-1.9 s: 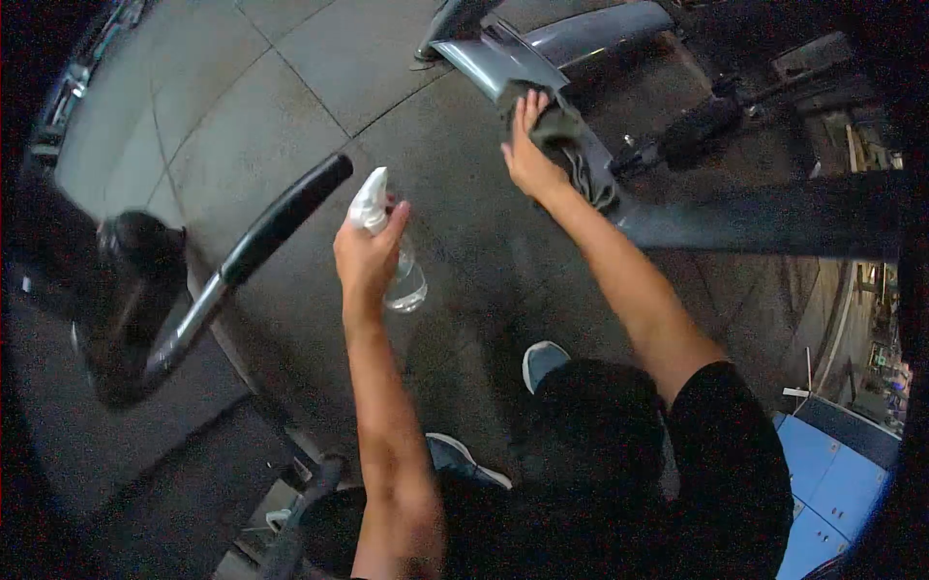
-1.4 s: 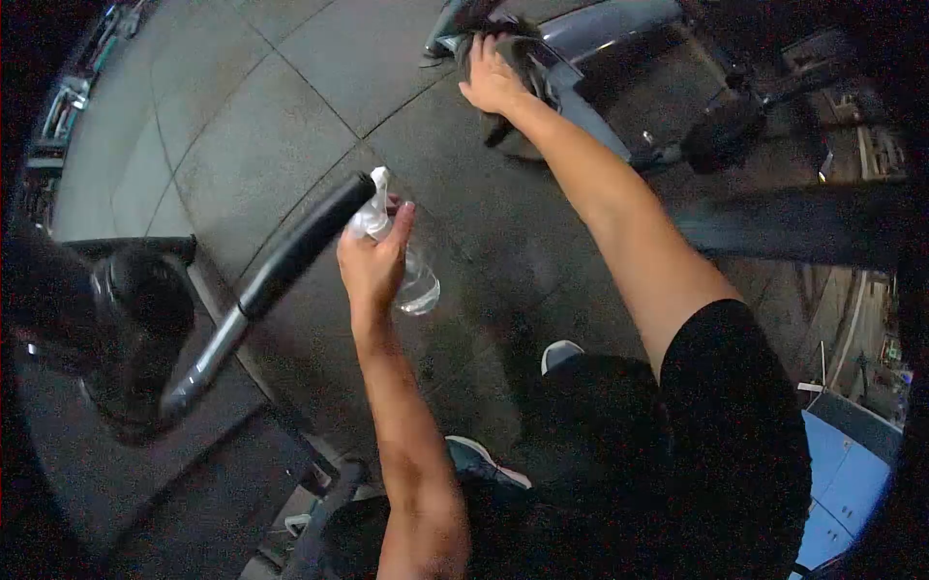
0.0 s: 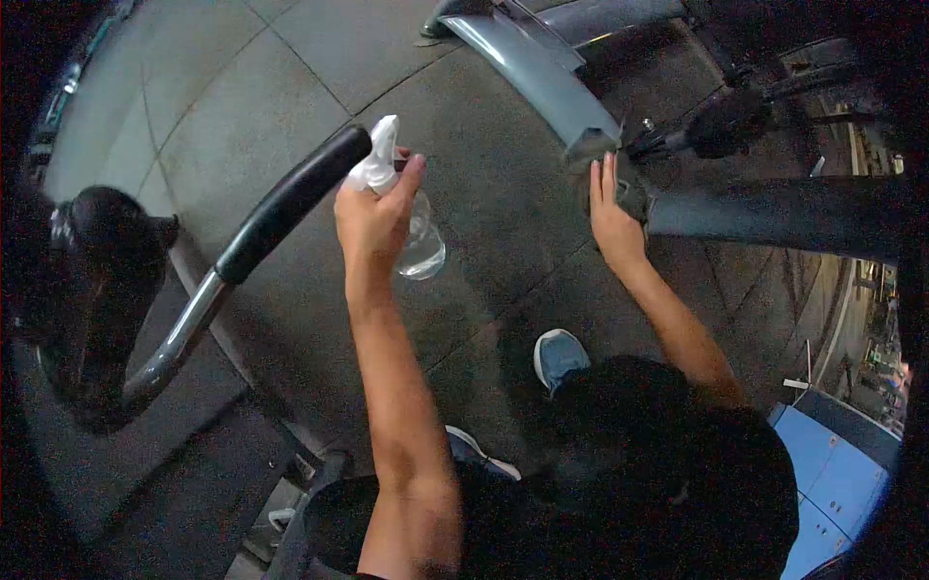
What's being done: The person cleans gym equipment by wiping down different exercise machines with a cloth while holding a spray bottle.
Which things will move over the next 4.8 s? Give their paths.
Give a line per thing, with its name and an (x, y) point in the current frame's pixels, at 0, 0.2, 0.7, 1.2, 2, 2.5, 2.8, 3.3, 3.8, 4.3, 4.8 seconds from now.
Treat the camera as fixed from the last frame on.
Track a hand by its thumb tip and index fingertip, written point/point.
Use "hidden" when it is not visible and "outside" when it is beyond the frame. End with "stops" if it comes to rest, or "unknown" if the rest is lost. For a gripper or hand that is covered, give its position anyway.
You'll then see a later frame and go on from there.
clear spray bottle with white trigger: (409, 220) (426, 217) (399, 241) (413, 229) (402, 231) (417, 226) (408, 219) (393, 221) (390, 230) (382, 232) (371, 241)
dark olive cleaning cloth: (610, 181) (571, 112) (505, 45) (609, 154) (553, 82) (575, 113) (513, 44) (601, 149) (544, 84) (483, 44) (567, 102)
left hand: (418, 166)/(404, 160) (438, 167)/(421, 157) (406, 190)/(391, 179) (425, 168)/(412, 163) (403, 176)/(393, 176) (430, 172)/(415, 164) (418, 173)/(402, 167) (392, 153)/(363, 132) (391, 175)/(381, 176) (383, 178)/(367, 178) (362, 183)/(342, 165)
right hand: (609, 195)/(601, 158) (572, 124)/(561, 88) (485, 49)/(485, 29) (594, 179)/(590, 141) (532, 83)/(534, 53) (548, 110)/(557, 80) (478, 37)/(484, 11) (596, 166)/(595, 132) (519, 83)/(528, 54) (458, 54)/(451, 28) (542, 115)/(552, 77)

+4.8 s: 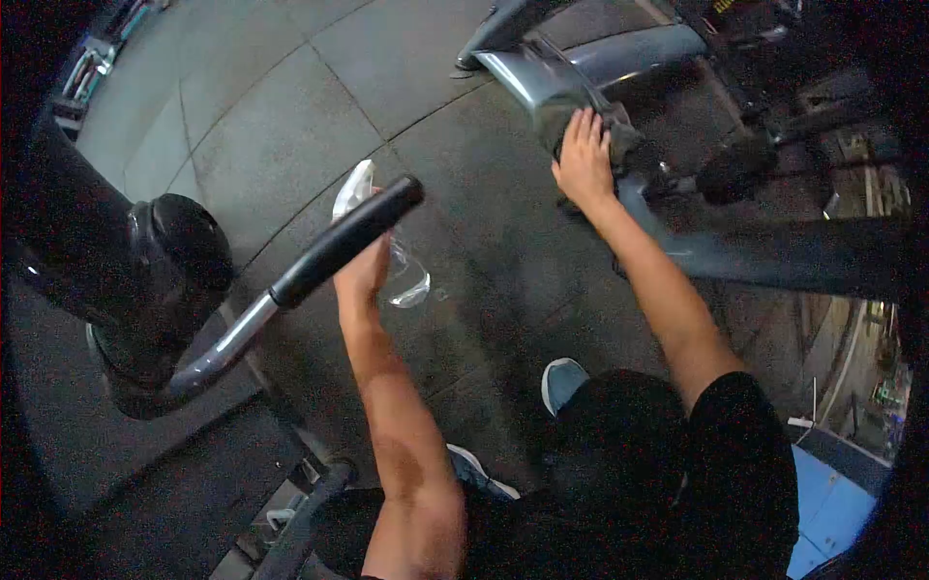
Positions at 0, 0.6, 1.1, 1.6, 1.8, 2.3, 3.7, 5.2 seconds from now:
clear spray bottle with white trigger: (395, 260) (411, 254) (413, 251) (407, 265) (407, 260) (407, 266) (414, 256) (412, 260)
dark olive cleaning cloth: (592, 139) (578, 123) (559, 85) (621, 200) (612, 158) (609, 170) (577, 111) (546, 77)
left hand: (391, 203)/(374, 183) (414, 199)/(404, 193) (416, 192)/(401, 187) (407, 203)/(403, 204) (407, 201)/(399, 201) (408, 200)/(399, 195) (414, 202)/(402, 199) (417, 210)/(404, 210)
right hand: (568, 151)/(580, 113) (554, 126)/(564, 92) (507, 107)/(537, 50) (616, 224)/(613, 186) (579, 150)/(588, 122) (571, 174)/(611, 138) (540, 103)/(546, 75) (502, 66)/(507, 43)

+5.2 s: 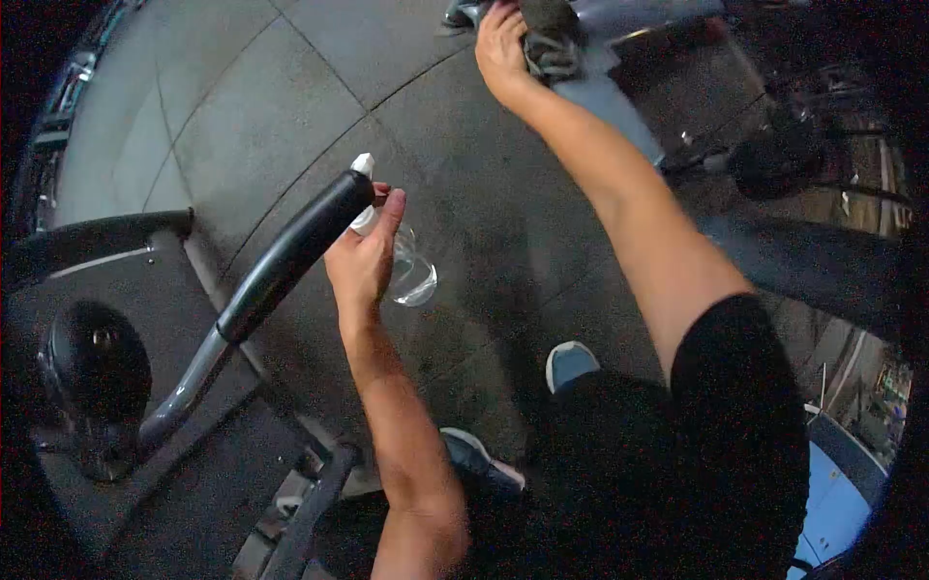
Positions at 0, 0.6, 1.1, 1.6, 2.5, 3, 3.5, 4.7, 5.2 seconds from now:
clear spray bottle with white trigger: (399, 254) (386, 298) (385, 252) (377, 316) (302, 444) (314, 472) (327, 438) hidden (333, 438)
dark olive cleaning cloth: (543, 41) (639, 195) (561, 69) (567, 87) (426, 309) (368, 334) (375, 400) (459, 515) (455, 376)
left hand: (401, 197)/(387, 198) (386, 195)/(375, 189) (404, 196)/(389, 196) (391, 233)/(375, 227) (331, 354)/(310, 346) (305, 404)/(294, 402) (371, 386)/(326, 405) (335, 526)/(325, 513) (339, 396)/(335, 374)
right hand: (494, 30)/(498, 5) (626, 218)/(625, 183) (513, 60)/(517, 31) (539, 98)/(531, 66) (459, 296)/(457, 282) (372, 276)/(356, 268) (404, 395)/(386, 373) (670, 447)/(668, 404) (580, 298)/(591, 262)

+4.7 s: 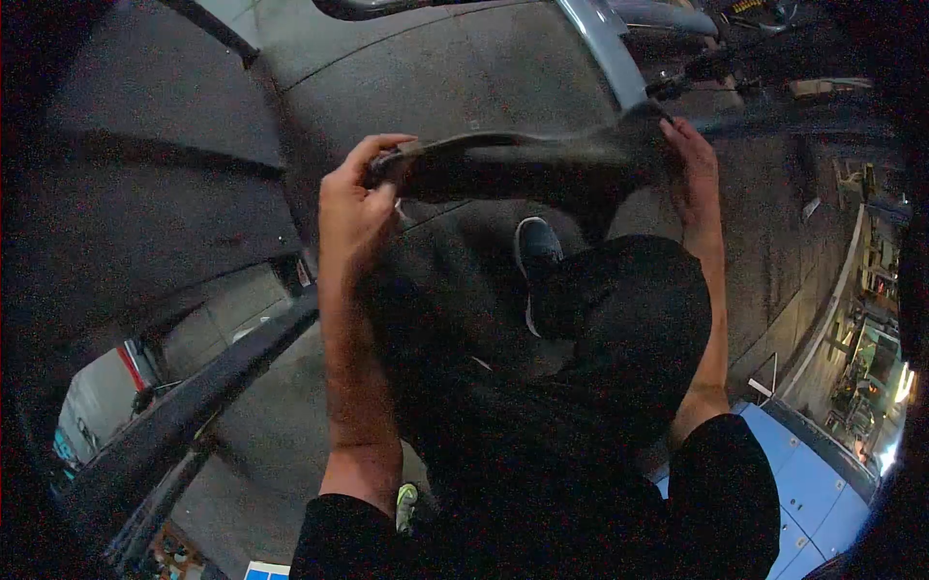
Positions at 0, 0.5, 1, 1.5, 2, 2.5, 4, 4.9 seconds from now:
dark olive cleaning cloth: (530, 167) (511, 132) (521, 155) (511, 150) (505, 162) (504, 164) (502, 170) (460, 179)
left hand: (405, 164)/(406, 143) (425, 115)/(427, 101) (391, 91)/(397, 75) (427, 145)/(430, 140) (448, 179)/(427, 171) (459, 195)/(430, 187) (443, 208)/(432, 193) (445, 219)/(428, 211)
right hand: (667, 126)/(659, 121) (597, 105)/(602, 98) (635, 90)/(634, 80) (595, 132)/(593, 124) (587, 177)/(589, 168) (583, 181)/(589, 175) (574, 180)/(584, 182) (489, 174)/(511, 166)

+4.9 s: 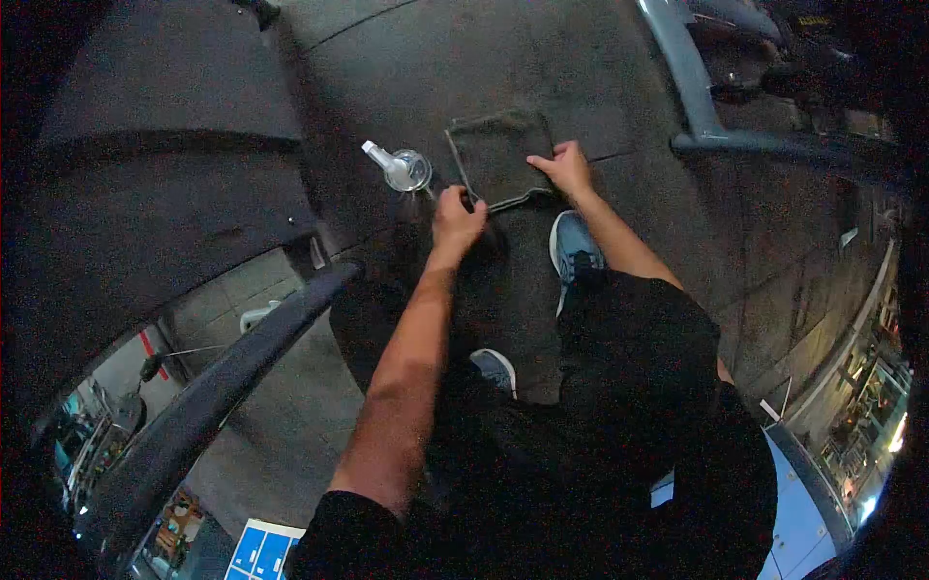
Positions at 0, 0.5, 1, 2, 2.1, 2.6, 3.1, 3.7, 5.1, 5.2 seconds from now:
clear spray bottle with white trigger: (402, 168) (402, 168) (375, 244) hidden hidden outside (302, 543) (215, 531) (214, 555) (227, 486)
dark olive cleaning cloth: (501, 158) (612, 217) (727, 303) (547, 69) (557, 84) (304, 107) hidden hidden hidden hidden
left hand: (481, 202)/(463, 190) (427, 164)/(362, 158) (372, 215)/(342, 202) unknown
right hand: (534, 157)/(558, 149) (711, 268)/(706, 253) (734, 338)/(759, 317) (654, 110)/(619, 87) (637, 114)/(599, 94) (329, 183)/(303, 141) unknown

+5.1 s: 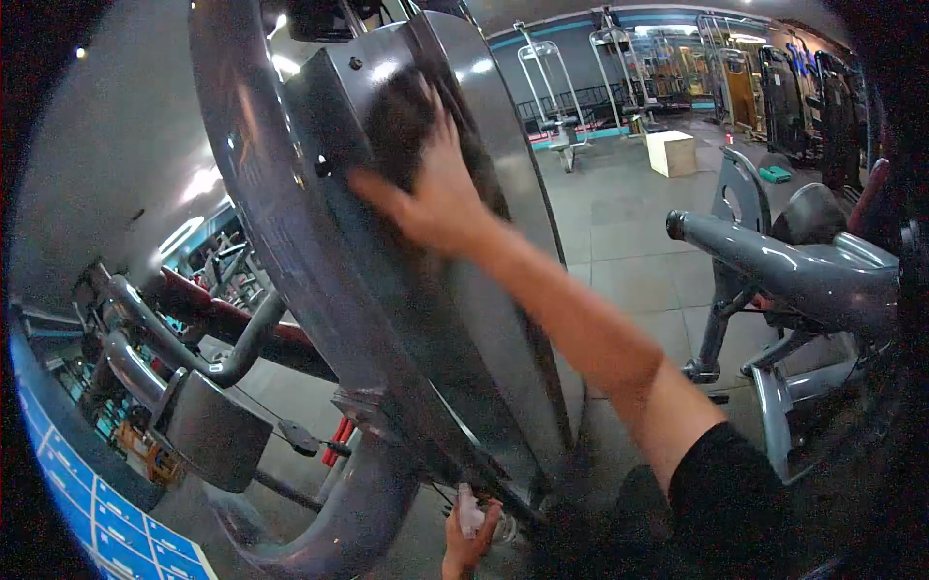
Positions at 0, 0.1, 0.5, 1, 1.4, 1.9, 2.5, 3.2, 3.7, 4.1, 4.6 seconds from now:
dark olive cleaning cloth: (414, 130) (390, 77) (501, 278) (469, 261) (533, 394) (559, 451) (533, 383) (509, 401) (413, 304) (505, 443) (467, 327)
right hand: (354, 198)/(416, 87) (315, 95)/(346, 22) (473, 304)/(484, 262) (437, 318)/(486, 218) (480, 311)/(493, 231) (547, 445)/(553, 456) (499, 381)/(527, 355) (496, 419)/(503, 391) (334, 254)/(322, 182) (475, 446)/(463, 437) (463, 379)/(423, 337)

